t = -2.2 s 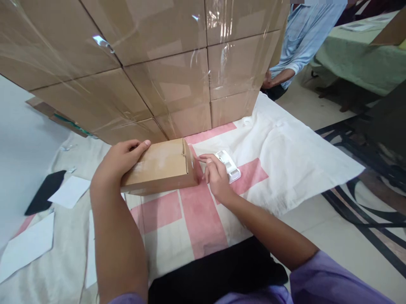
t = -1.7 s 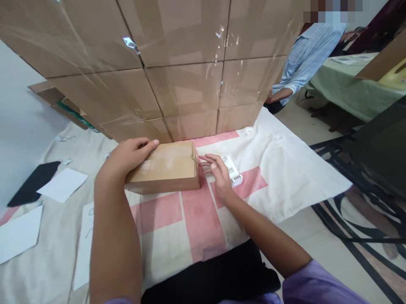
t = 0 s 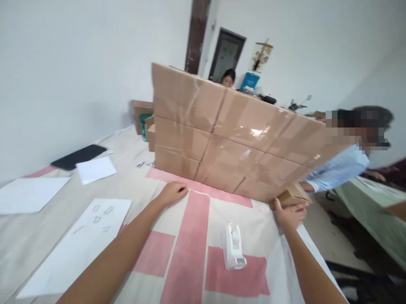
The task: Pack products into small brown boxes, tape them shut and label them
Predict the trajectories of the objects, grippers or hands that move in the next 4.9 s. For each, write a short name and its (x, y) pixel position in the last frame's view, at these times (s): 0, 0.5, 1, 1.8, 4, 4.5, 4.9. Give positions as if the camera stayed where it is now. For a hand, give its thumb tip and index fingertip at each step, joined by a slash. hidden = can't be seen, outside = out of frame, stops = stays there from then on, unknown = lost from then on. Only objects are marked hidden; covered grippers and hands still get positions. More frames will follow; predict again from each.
sealed small brown box: (292, 198) (257, 202) hidden hidden hidden hidden hidden
small brown box with flaps: (141, 114) (141, 114) (141, 114) (120, 113) (111, 116) stops
left hand: (187, 189)/(182, 196) (182, 188)/(180, 194) (1, 143)/(46, 151) (29, 142)/(44, 160) unknown

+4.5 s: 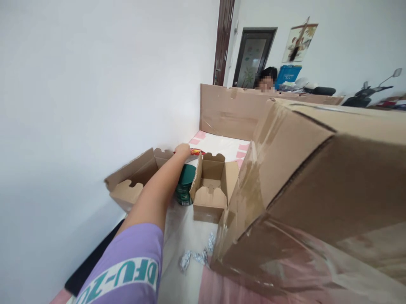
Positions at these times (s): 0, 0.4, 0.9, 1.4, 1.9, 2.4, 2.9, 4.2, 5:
red snack packet: hidden (172, 112) outside outside outside (190, 298) hidden (137, 208) (107, 229)

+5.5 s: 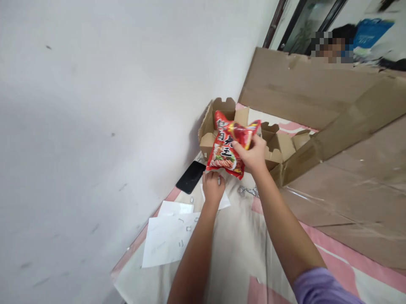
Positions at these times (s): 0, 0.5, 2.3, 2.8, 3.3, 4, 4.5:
small brown box with flaps: (219, 128) (319, 283) outside stops
red snack packet: (231, 147) outside outside (362, 286) outside stops
left hand: (220, 177)/(222, 177) (225, 178)/(222, 177) (177, 227)/(198, 230) (201, 235)/(213, 239) (188, 232)/(199, 237) (188, 251)/(203, 256) outside/(302, 286)
right hand: (233, 141)/(240, 141) outside unknown

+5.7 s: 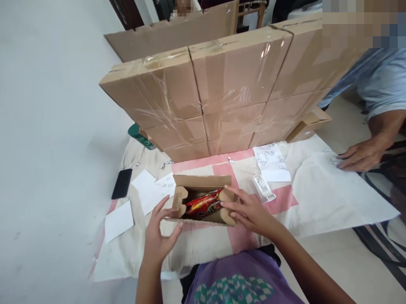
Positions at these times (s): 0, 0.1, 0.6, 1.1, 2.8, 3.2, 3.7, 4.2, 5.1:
small brown box with flaps: (203, 201) (200, 201) (204, 200) (206, 197) (209, 203) (212, 204) (191, 209) stops
left hand: (180, 220)/(175, 210) (176, 208)/(169, 193) (182, 202)/(174, 188) (183, 198)/(177, 186) (190, 202)/(181, 189) (193, 206)/(184, 191) (248, 246)/(252, 236) (264, 184)/(260, 173) (275, 205)/(261, 173)
right hand: (233, 212)/(222, 206) (229, 210)/(217, 206) (232, 193)/(225, 185) (228, 188)/(224, 184) (350, 252)/(347, 247) (278, 201)/(277, 193) (263, 198)/(272, 185) (264, 199)/(272, 189) (273, 199)/(269, 192)

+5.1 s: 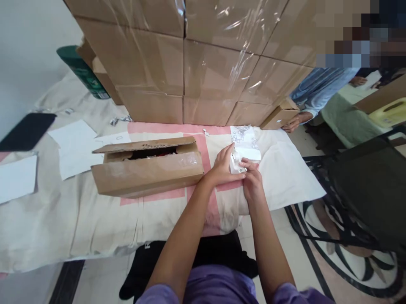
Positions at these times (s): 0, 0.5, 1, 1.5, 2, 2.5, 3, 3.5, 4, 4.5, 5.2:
right hand: (243, 172)/(240, 166) (247, 166)/(244, 165) (249, 170)/(248, 181) (246, 171)/(250, 183) (246, 172)/(251, 184) (243, 173)/(250, 184) (243, 172)/(250, 183) (247, 177)/(249, 183) (250, 179)/(250, 180) (248, 176)/(251, 184) (244, 175)/(250, 185)

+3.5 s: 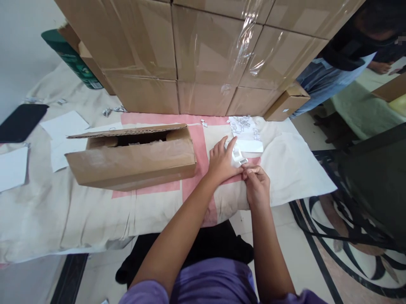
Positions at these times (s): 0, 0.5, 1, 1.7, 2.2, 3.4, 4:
white tape dispenser: (239, 156) (239, 157) (239, 156) (239, 157) (239, 156) (238, 157) (231, 145)
left hand: (244, 168)/(236, 138) (245, 167)/(236, 139) (245, 167)/(235, 137) (245, 167)/(236, 137) (244, 166)/(235, 137) (249, 159)/(248, 161) (146, 201)/(161, 200)
right hand: (247, 169)/(250, 175) (250, 170)/(250, 172) (248, 168)/(251, 176) (244, 167)/(251, 177) (243, 168)/(250, 177) (250, 166)/(250, 170) (176, 156)/(161, 136)

